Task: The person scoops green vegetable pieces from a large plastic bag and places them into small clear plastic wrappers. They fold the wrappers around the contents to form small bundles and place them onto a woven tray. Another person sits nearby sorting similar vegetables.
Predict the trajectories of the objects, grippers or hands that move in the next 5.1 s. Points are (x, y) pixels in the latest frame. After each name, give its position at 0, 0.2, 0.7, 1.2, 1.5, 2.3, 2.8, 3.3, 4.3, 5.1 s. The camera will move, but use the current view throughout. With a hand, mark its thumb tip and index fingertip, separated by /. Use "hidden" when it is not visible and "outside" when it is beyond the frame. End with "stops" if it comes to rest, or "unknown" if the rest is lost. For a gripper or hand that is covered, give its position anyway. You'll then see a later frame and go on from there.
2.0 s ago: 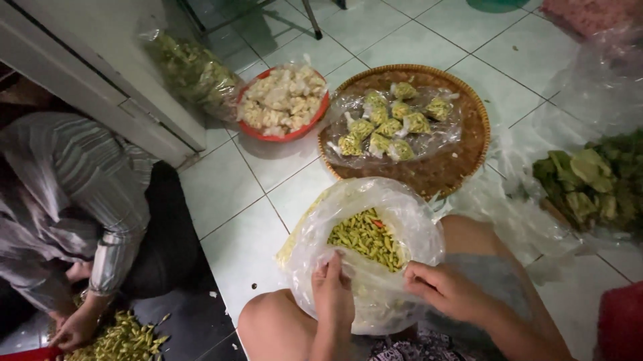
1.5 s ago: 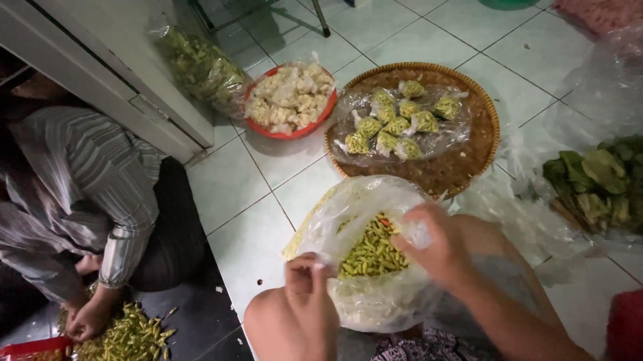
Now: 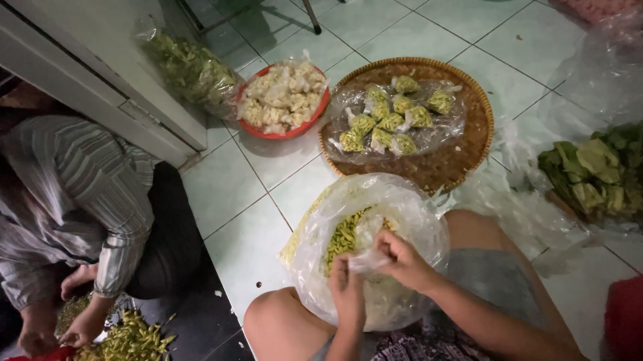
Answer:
small clear plastic wrapper: (370, 256) (376, 257) (384, 261) (366, 258) (368, 260) (335, 250) (342, 253) (357, 253) (355, 244) (343, 229)
handful of green chilies: hidden hidden hidden hidden hidden hidden (375, 243) (369, 232) (360, 243) hidden
left hand: (359, 265)/(360, 263) (370, 269)/(372, 265) (387, 272)/(386, 278) (360, 256)/(352, 253) (373, 277)/(370, 265) (330, 273)/(335, 259) (341, 278)/(347, 270) (372, 264)/(365, 267) (366, 258)/(366, 264) (348, 248)/(351, 240)
right hand: (372, 262)/(377, 255) (381, 250)/(378, 247) (382, 241)/(386, 243) (374, 259)/(371, 258) (383, 265)/(380, 261) (338, 271)/(358, 264) (360, 236)/(363, 232) (366, 206)/(363, 217) (361, 234)/(354, 219) (345, 251)/(341, 243)

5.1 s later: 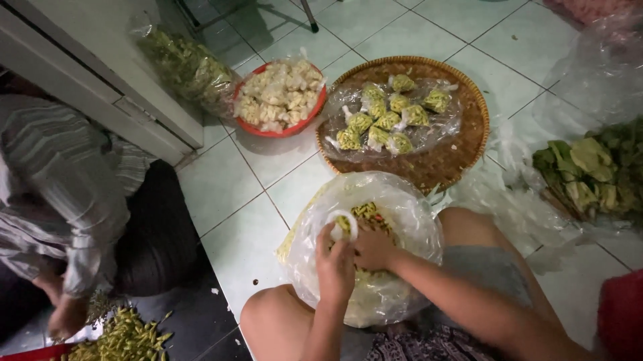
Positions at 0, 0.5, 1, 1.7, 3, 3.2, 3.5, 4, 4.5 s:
small clear plastic wrapper: (343, 227) (355, 238) (348, 235) (355, 239) (347, 231) (347, 231) (349, 234) (348, 237) (351, 240)
handful of green chilies: hidden hidden (380, 242) (364, 222) hidden hidden hidden hidden hidden
handful of green chilies: hidden hidden hidden hidden hidden hidden (384, 235) (351, 228) (351, 236)
left hand: (348, 246)/(351, 238) (354, 254)/(357, 238) (349, 250)/(354, 235) (363, 248)/(360, 241) (348, 244)/(350, 244) (352, 243)/(352, 241) (354, 247)/(354, 245) (358, 247)/(357, 246) (359, 250)/(359, 245)
right hand: (345, 248)/(340, 241) (359, 269)/(367, 271) (364, 220)/(361, 225) (362, 201)/(359, 204) (357, 276)/(358, 253) (363, 261)/(361, 255) (373, 218)/(373, 224) (345, 206)/(346, 218) (346, 219)/(352, 237)

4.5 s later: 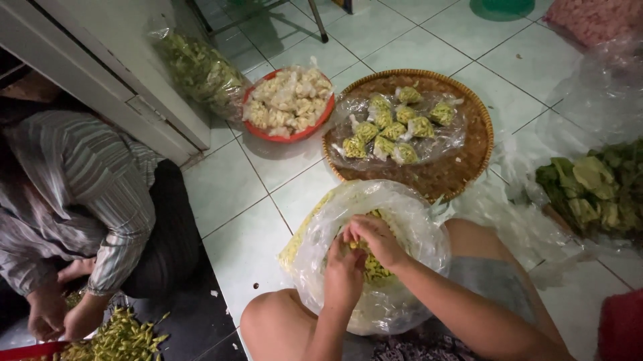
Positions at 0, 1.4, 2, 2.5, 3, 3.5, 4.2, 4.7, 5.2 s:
small clear plastic wrapper: (355, 246) (356, 237) (363, 244) (367, 312) (375, 297) (360, 265) (382, 268) (370, 267) (371, 267)
left hand: (362, 256)/(362, 251) (358, 261)/(357, 248) (379, 258)/(351, 219) (367, 289)/(378, 309) (373, 302)/(358, 292) (361, 270)/(368, 276) (363, 270)/(369, 269) (356, 267)/(366, 266) (358, 264)/(369, 257)
right hand: (353, 225)/(357, 242) (364, 229)/(359, 225) (352, 254)/(344, 247) (441, 169)/(427, 182) (401, 303)/(408, 310) (385, 294)/(390, 296) (373, 255)/(376, 257) (365, 252)/(358, 251) (367, 261)/(363, 254)

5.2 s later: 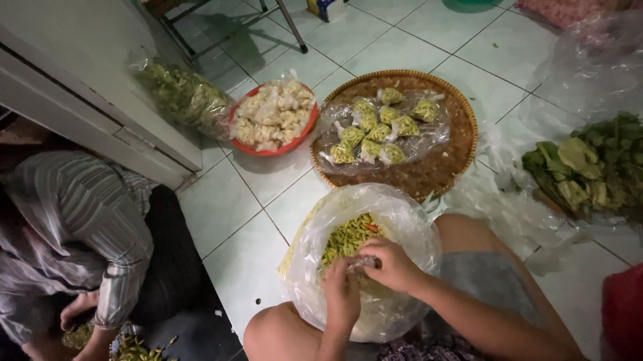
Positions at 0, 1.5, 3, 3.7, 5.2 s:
small clear plastic wrapper: (365, 273) (354, 274) (382, 136) stops
small clear plastic wrapper: hidden hidden (515, 178) (371, 270) (374, 266)
left hand: (352, 271)/(361, 263) (353, 263)/(354, 265) (384, 287)/(385, 283) (367, 269)/(362, 281) (375, 274)/(375, 271)
right hand: (360, 266)/(356, 260) (362, 267)/(350, 262) (534, 184)/(537, 179) (415, 283)/(419, 286) (388, 271)/(387, 254)

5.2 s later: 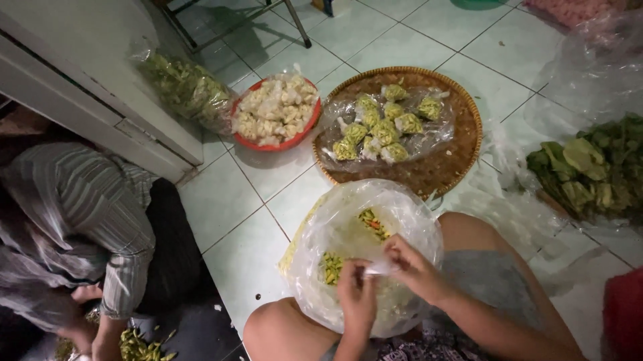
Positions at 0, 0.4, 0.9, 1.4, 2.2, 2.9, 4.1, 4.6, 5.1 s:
small clear plastic wrapper: (374, 263) (382, 272) (387, 265) (388, 267) (369, 264) (338, 250) (353, 256) (351, 254) (341, 244)
left hand: (375, 271)/(376, 267) (385, 282)/(375, 291) (391, 286)/(388, 284) (392, 287)/(392, 277) (368, 289)/(376, 283) (335, 271)/(340, 259) (358, 269)/(356, 273) (356, 264)/(357, 267) (343, 260)/(344, 255)
right hand: (388, 268)/(388, 251) (386, 262)/(384, 262) (380, 254)/(387, 252) (385, 249)/(389, 249) (380, 258)/(385, 263) (353, 280)/(357, 261) (356, 224)/(354, 230) (359, 233)/(351, 250) (357, 243)/(351, 244)

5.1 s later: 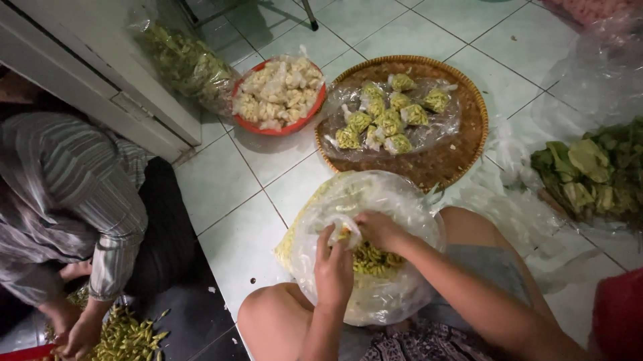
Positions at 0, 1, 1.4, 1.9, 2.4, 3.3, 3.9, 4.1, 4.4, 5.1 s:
small clear plastic wrapper: (344, 232) (344, 233) (357, 245) (351, 244) (353, 249) (343, 230) (344, 233) (346, 231) (349, 237) (351, 239)
handful of green chilies: hidden (373, 225) (378, 226) (359, 238) hidden hidden hidden hidden hidden hidden
handful of green chilies: hidden hidden hidden hidden hidden hidden (374, 236) (380, 228) (375, 219) hidden
left hand: (345, 248)/(346, 243) (342, 248)/(349, 237) (357, 258)/(359, 255) (352, 259)/(359, 261) (362, 262)/(364, 256) (350, 245)/(350, 247) (345, 248)/(348, 248) (351, 247)/(351, 244) (359, 250)/(359, 251) (363, 256)/(357, 244)
right hand: (359, 231)/(353, 233) (362, 227)/(369, 213) (373, 198)/(371, 213) (358, 221)/(352, 235) (361, 234)/(354, 248) (363, 264)/(357, 235) (367, 225)/(365, 227) (376, 207)/(371, 214) (366, 198)/(366, 212) (346, 234)/(347, 245)

